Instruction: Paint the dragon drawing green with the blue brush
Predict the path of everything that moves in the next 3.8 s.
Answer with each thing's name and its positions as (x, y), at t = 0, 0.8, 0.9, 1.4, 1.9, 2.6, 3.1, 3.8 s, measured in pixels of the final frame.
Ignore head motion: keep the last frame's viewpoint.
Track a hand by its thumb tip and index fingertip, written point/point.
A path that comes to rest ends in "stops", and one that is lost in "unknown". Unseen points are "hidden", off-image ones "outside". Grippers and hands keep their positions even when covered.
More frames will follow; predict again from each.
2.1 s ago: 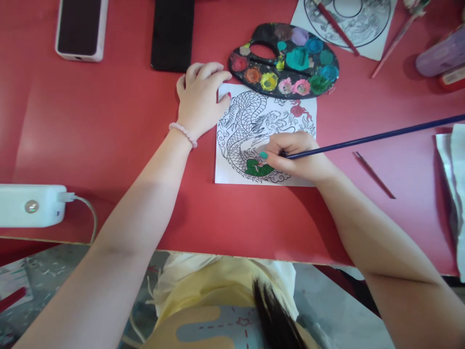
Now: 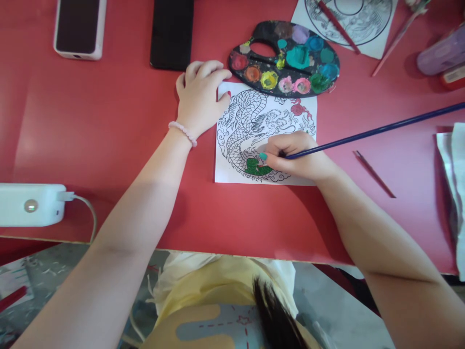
long blue paintbrush: (363, 135) (363, 134) (362, 136) (362, 132) (360, 128) (388, 127) (411, 112) (390, 111)
left hand: (235, 87)/(231, 78) (226, 97)/(230, 80) stops
right hand: (256, 160)/(282, 164) (258, 158)/(283, 163) (258, 158)/(283, 162) (255, 162)/(283, 164) (255, 164)/(286, 165) (271, 141)/(290, 147) (369, 62)/(349, 90) (351, 66)/(338, 93)

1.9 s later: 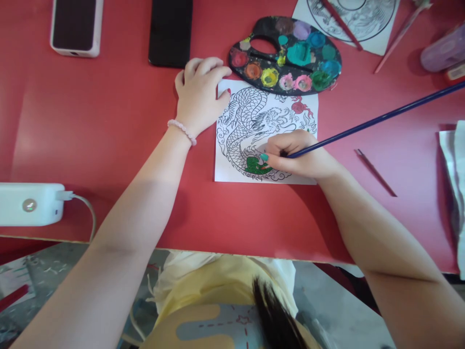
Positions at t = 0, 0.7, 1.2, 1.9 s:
long blue paintbrush: (363, 125) (392, 125) (415, 110) (394, 108)
right hand: (255, 162)/(286, 164) (272, 139)/(291, 146) (373, 57)/(351, 87) (354, 62)/(340, 90)

